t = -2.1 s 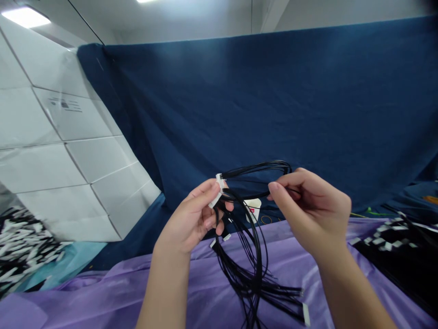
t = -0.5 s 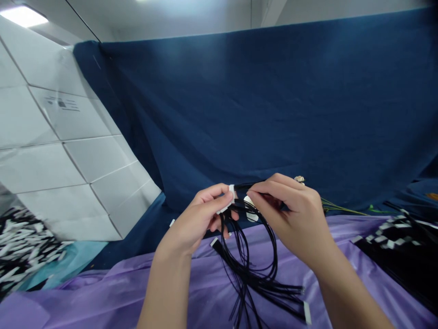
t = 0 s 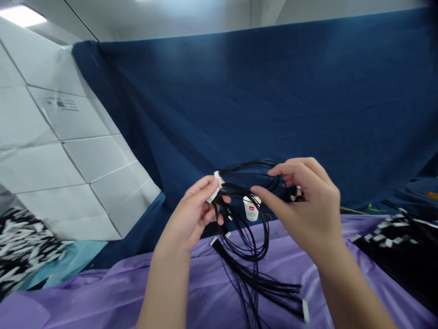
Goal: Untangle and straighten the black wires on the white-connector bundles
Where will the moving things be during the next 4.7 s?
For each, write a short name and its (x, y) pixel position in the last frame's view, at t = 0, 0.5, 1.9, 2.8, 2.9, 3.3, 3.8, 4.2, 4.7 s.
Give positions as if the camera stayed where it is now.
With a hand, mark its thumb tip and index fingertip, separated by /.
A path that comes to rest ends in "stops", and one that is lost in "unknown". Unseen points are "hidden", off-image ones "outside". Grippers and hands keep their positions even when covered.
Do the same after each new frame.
black wire bundle with white connectors: (245, 192) (241, 190) (249, 194) (248, 186) (248, 185) (249, 183) (247, 186) (248, 187) (239, 182)
left hand: (224, 180)/(223, 188) (216, 176)/(216, 183) (231, 179)/(232, 189) (218, 176)/(223, 179) (216, 174)/(221, 177) (217, 175)/(220, 178) (223, 173)/(224, 179) (227, 175)/(227, 182) (210, 173)/(216, 178)
right hand: (257, 186)/(265, 177) (245, 190)/(259, 173) (238, 191)/(237, 192) (239, 196)/(247, 205) (239, 203)/(244, 207) (244, 198)/(245, 205) (244, 191)/(246, 199) (285, 169)/(266, 166) (309, 149)/(296, 154)

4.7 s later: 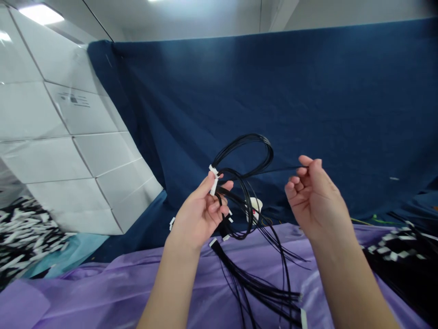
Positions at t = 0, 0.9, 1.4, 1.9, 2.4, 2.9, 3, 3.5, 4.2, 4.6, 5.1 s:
black wire bundle with white connectors: (243, 185) (248, 194) (257, 196) (259, 199) (258, 200) (259, 203) (260, 203) (263, 208) (262, 213) (262, 211) (242, 198)
left hand: (215, 174)/(220, 179) (223, 177)/(231, 183) (235, 179)/(235, 187) (243, 181)/(243, 190) (241, 182)/(244, 190) (246, 186)/(248, 189) (248, 189)/(250, 189) (251, 189)/(253, 198) (251, 192)/(253, 208) (248, 189)/(249, 202) (216, 176)/(219, 182)
right hand: (316, 155)/(302, 159) (367, 151)/(349, 158) (283, 195)/(285, 185) (269, 197)/(268, 204) (269, 196)/(268, 206) (268, 196)/(276, 214) (270, 198)/(277, 214) (262, 197)/(261, 201) (262, 199)/(259, 206) (261, 200)/(261, 201) (274, 184)/(271, 189)

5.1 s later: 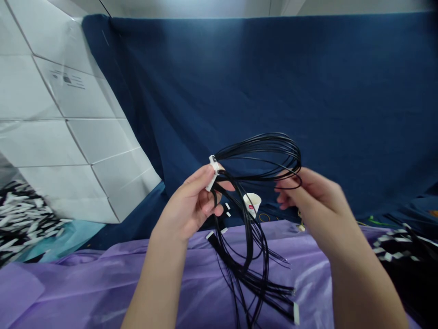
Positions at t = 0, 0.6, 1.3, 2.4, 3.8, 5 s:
black wire bundle with white connectors: (243, 192) (241, 202) (242, 204) (251, 191) (251, 182) (260, 192)
left hand: (217, 168)/(220, 174) (230, 175)/(233, 181) (229, 176)/(236, 180) (231, 173)/(234, 180) (225, 168)/(228, 175) (239, 174)/(241, 184)
right hand: (278, 179)/(274, 184) (238, 206)/(236, 211) (238, 206)/(237, 209) (270, 194)/(270, 207) (387, 145)/(354, 160) (286, 186)/(287, 193)

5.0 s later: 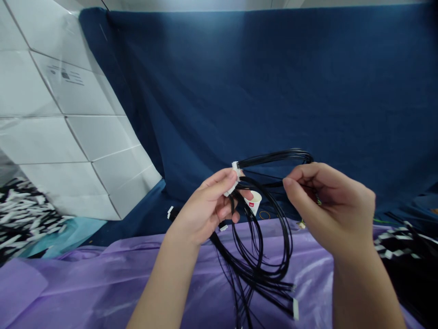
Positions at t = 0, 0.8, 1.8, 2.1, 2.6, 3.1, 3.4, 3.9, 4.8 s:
black wire bundle with white connectors: (260, 189) (261, 192) (265, 200) (265, 201) (255, 185) (258, 186) (257, 195) (256, 183) (258, 183)
left hand: (239, 171)/(242, 181) (244, 171)/(246, 183) (255, 180)/(254, 197) (255, 181)/(255, 198) (228, 167)/(233, 176) (235, 168)/(239, 176) (235, 171)/(240, 181) (229, 167)/(234, 171) (230, 167)/(234, 174)
right hand: (286, 183)/(288, 190) (288, 186)/(288, 192) (273, 189)/(268, 192) (272, 188)/(267, 192) (275, 195)/(284, 191) (254, 182)/(251, 199) (256, 185)/(252, 191) (245, 203)/(246, 210) (250, 199)/(248, 205)

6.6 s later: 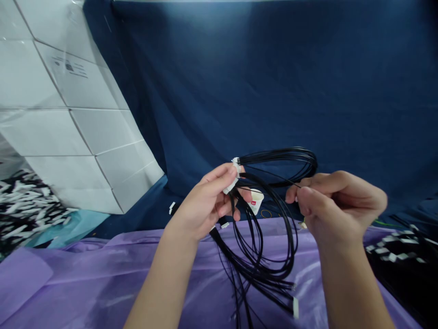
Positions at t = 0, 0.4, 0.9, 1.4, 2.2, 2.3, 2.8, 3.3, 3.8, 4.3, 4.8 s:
black wire bundle with white connectors: (264, 186) (264, 186) (264, 185) (264, 185) (263, 185) (262, 185) (260, 183) (261, 184) (264, 190) (267, 194) (267, 196)
left hand: (241, 166)/(244, 177) (238, 165)/(242, 177) (237, 165)/(241, 178) (238, 163)/(241, 176) (240, 163)/(241, 176) (240, 163)/(242, 175) (239, 165)/(240, 174) (242, 165)/(244, 174) (251, 169)/(253, 181) (255, 172)/(256, 189) (257, 175)/(257, 191)
right hand: (298, 185)/(308, 204) (301, 186)/(312, 208) (302, 189)/(315, 209) (303, 190)/(315, 209) (302, 190)/(318, 209) (301, 188)/(323, 208) (291, 179)/(290, 172) (293, 184)/(292, 194) (287, 185)/(283, 183) (275, 189)/(276, 191) (277, 186)/(279, 189)

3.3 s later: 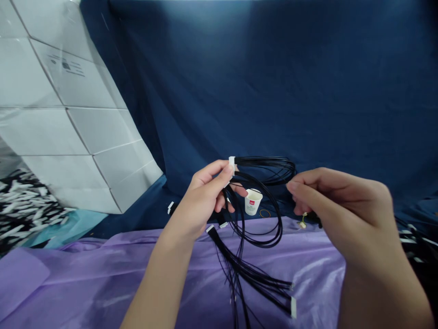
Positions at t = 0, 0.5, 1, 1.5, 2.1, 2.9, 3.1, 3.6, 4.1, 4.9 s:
black wire bundle with white connectors: (259, 184) (262, 190) (264, 194) (264, 196) (267, 198) (260, 184) (263, 187) (260, 182) (256, 193) (255, 193)
left hand: (239, 164)/(242, 174) (248, 168)/(251, 181) (252, 171)/(253, 189) (254, 174)/(255, 191) (256, 177)/(256, 194) (237, 164)/(238, 176) (242, 165)/(244, 178) (232, 161)/(237, 167) (237, 164)/(239, 171) (231, 156)/(232, 168)
right hand: (290, 184)/(289, 193) (284, 185)/(280, 182) (272, 188)/(273, 191) (275, 186)/(276, 189) (269, 185)/(269, 189) (254, 186)/(259, 202) (257, 182)/(260, 196) (247, 187)/(243, 201) (243, 193)/(238, 201) (251, 190)/(244, 193)

